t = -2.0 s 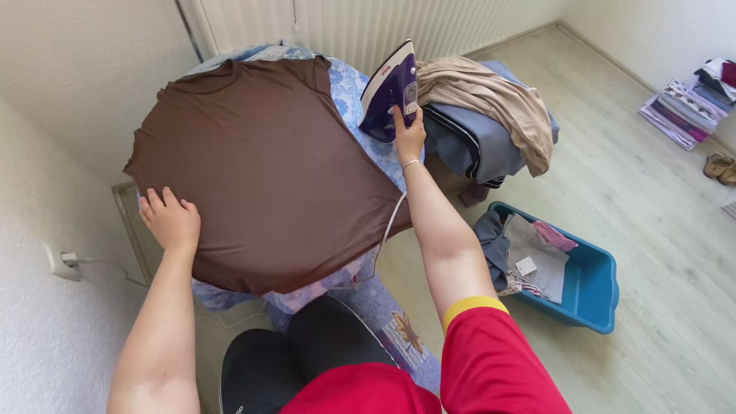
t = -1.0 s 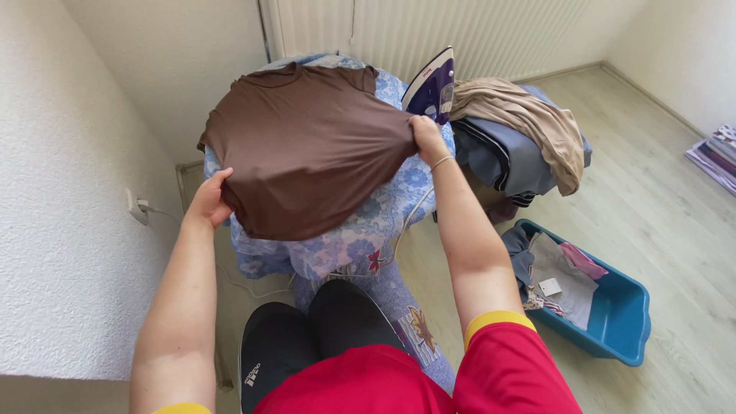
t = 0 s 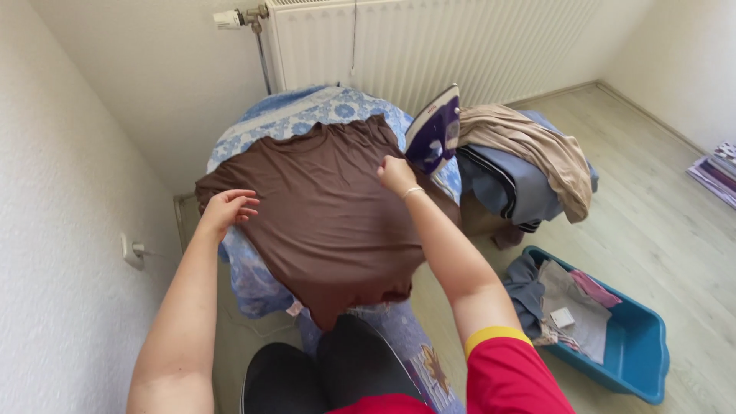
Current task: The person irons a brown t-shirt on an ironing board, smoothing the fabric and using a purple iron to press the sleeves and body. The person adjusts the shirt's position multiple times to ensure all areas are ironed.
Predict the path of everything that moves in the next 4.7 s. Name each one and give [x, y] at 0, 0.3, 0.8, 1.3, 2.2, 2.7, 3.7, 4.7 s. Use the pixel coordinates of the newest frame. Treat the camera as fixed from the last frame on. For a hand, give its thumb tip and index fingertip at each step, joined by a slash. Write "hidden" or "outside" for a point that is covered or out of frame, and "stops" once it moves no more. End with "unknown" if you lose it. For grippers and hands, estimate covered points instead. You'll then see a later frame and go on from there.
brown t-shirt: [331, 216] [330, 225] [332, 228] [332, 207] [331, 216] [339, 200] [348, 205] [360, 197]
left hand: [247, 199]/[254, 193] [238, 168]/[238, 161] [246, 152]/[243, 152] [242, 121]/[244, 119] [237, 164]/[245, 153] [262, 197]/[269, 187] [279, 227]/[278, 213] [431, 305]/[426, 302]
right hand: [378, 168]/[381, 171] [364, 131]/[371, 129] [362, 115]/[364, 116] [390, 93]/[395, 88] [370, 121]/[369, 111] [381, 117]/[372, 115] [464, 187]/[470, 184] [436, 256]/[430, 261]

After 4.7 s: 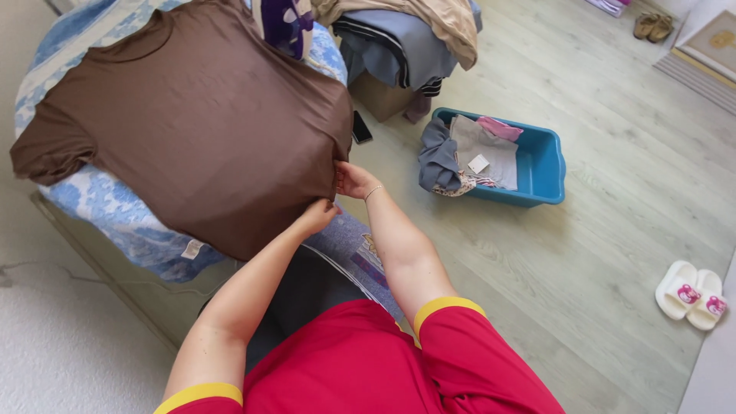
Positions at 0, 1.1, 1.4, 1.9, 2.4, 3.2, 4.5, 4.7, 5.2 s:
purple iron: [283, 25] [283, 25] [283, 25] [283, 25] [283, 25] [283, 25] outside outside [198, 29]
white power cord: hidden [363, 188] [396, 123] [336, 143] [329, 162] [251, 148] [271, 138] [271, 138] [273, 176]
left hand: [341, 210]/[337, 209] [331, 153]/[336, 124] [331, 152]/[341, 130] [327, 159]/[341, 150] [301, 253]/[303, 258] [184, 228]/[173, 226] [185, 186]/[171, 168] [178, 184]/[167, 168] [181, 237]/[183, 235]
right hand: [333, 161]/[329, 168] [406, 130]/[399, 148] [417, 99]/[388, 105] [343, 144]/[332, 150] [338, 123]/[334, 129] [316, 105]/[321, 117] outside outside outside

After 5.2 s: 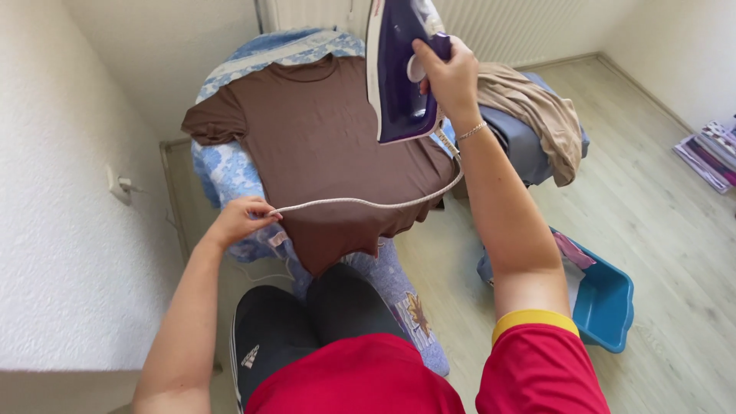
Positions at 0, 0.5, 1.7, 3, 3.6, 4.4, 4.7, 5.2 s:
brown t-shirt: [331, 149] [331, 149] [340, 150] [344, 151] [346, 148] [346, 166] [351, 166] [355, 160]
purple iron: [406, 71] [349, 167] [332, 161] [304, 159] [328, 163] [379, 125] [350, 129] [328, 149]
white power cord: [362, 202] [363, 268] stops
left hand: [279, 219]/[280, 218] [262, 199]/[268, 192] [252, 141]/[251, 143] [252, 144]/[252, 145] [231, 139]/[234, 135] [278, 102]/[267, 101] [287, 95]/[277, 105] [282, 85]/[281, 87]
right hand: [415, 43]/[432, 61] [335, 135]/[351, 141] [312, 132]/[332, 131] [285, 144]/[302, 136] [309, 142]/[329, 142] [370, 102]/[388, 108] [340, 106]/[357, 111] [311, 127]/[330, 134]

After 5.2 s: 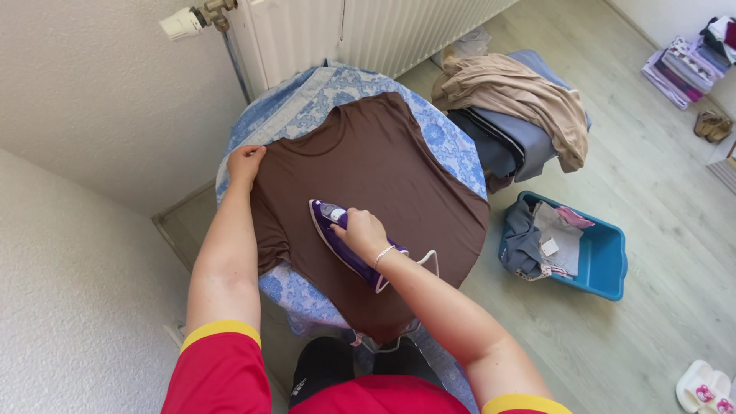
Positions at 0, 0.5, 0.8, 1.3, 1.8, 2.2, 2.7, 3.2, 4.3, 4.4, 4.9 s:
purple iron: [354, 241] [301, 185] [304, 198] [284, 182] [288, 185] [289, 181] [299, 188] [312, 210] [296, 211] [286, 203] [297, 217]
left hand: [265, 147]/[263, 147] [257, 142]/[254, 143] [270, 140]/[262, 142] [256, 158]/[247, 162] [242, 161]/[238, 169] [242, 163]/[239, 170] [244, 157]/[242, 162] [246, 153]/[242, 156] [241, 148]/[242, 154] [223, 153]/[230, 162] [219, 172]/[218, 175]
right hand: [334, 226]/[351, 224] [283, 164]/[301, 163] [287, 178]/[305, 177] [266, 161]/[284, 157] [270, 164]/[288, 160] [268, 160]/[285, 155] [278, 165]/[295, 157] [291, 195]/[309, 184] [273, 198]/[289, 184] [262, 189]/[278, 177] [276, 207]/[289, 189]

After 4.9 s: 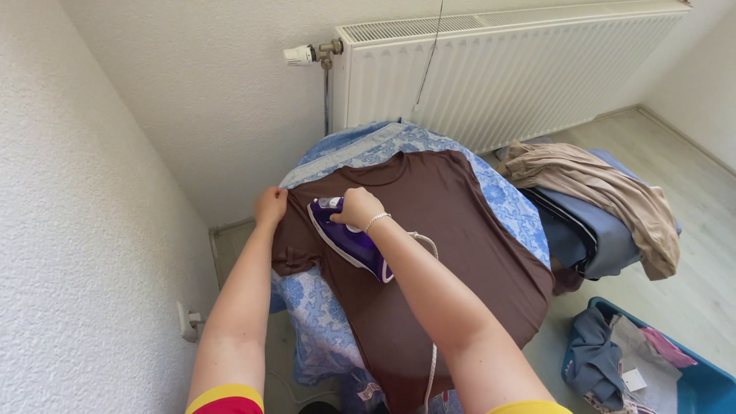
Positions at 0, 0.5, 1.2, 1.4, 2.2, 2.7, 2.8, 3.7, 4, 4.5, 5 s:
brown t-shirt: [414, 262] [417, 262] [411, 260] [404, 260] [405, 254] [403, 249] [405, 251] [398, 245] [401, 252] [412, 271] [390, 277]
purple iron: [348, 237] [332, 218] [334, 225] [330, 224] [339, 241] [340, 265] [340, 259] [357, 307] [427, 305] [567, 242] [567, 197]
left hand: [287, 190]/[285, 194] [284, 189]/[284, 194] [283, 192]/[282, 194] [279, 195]/[278, 202] [303, 251]/[301, 256] [307, 247]/[304, 251] [308, 249]/[305, 251] [309, 247]/[305, 251] [325, 260]/[319, 266] [414, 224]/[417, 220] [461, 177]/[472, 178]
right hand: [331, 218]/[348, 208] [315, 196]/[334, 189] [318, 204]/[336, 196] [313, 204]/[330, 196] [326, 217]/[341, 206] [326, 238]/[341, 227] [326, 232]/[342, 221] [340, 282]/[358, 268] [413, 278]/[442, 271] [573, 224]/[589, 240] [569, 197]/[581, 205]

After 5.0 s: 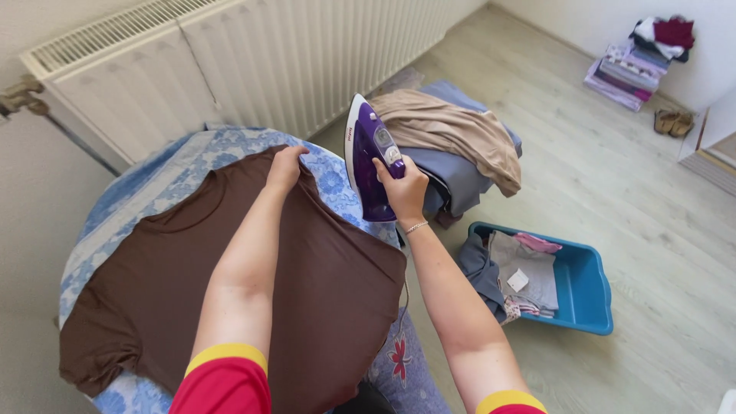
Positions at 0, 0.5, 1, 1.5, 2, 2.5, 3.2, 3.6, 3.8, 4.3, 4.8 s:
brown t-shirt: [259, 287] [263, 290] [259, 288] [256, 295] [263, 295] [263, 293] [270, 285] [264, 296] [265, 294] [271, 288] [273, 282]
purple iron: [374, 159] [373, 150] [381, 149] [341, 199] [336, 245] [307, 225] [277, 193] [275, 207] [274, 200] [266, 196] [262, 191]
left hand: [296, 154]/[308, 150] [298, 162]/[300, 164] [281, 147]/[286, 136] [270, 163]/[257, 158] [266, 172]/[259, 175] [255, 149]/[254, 151] [249, 160]/[247, 164] [226, 171]/[226, 178] [223, 170]/[223, 177] [226, 171]/[227, 178] [228, 168]/[228, 174]
right hand: [374, 160]/[390, 162] [372, 154]/[388, 154] [384, 153]/[398, 155] [335, 190]/[356, 184] [316, 227]/[337, 225] [290, 211]/[309, 207] [257, 176]/[276, 172] [259, 194]/[278, 186] [258, 181]/[279, 176] [246, 186]/[265, 177] [243, 187]/[261, 174]

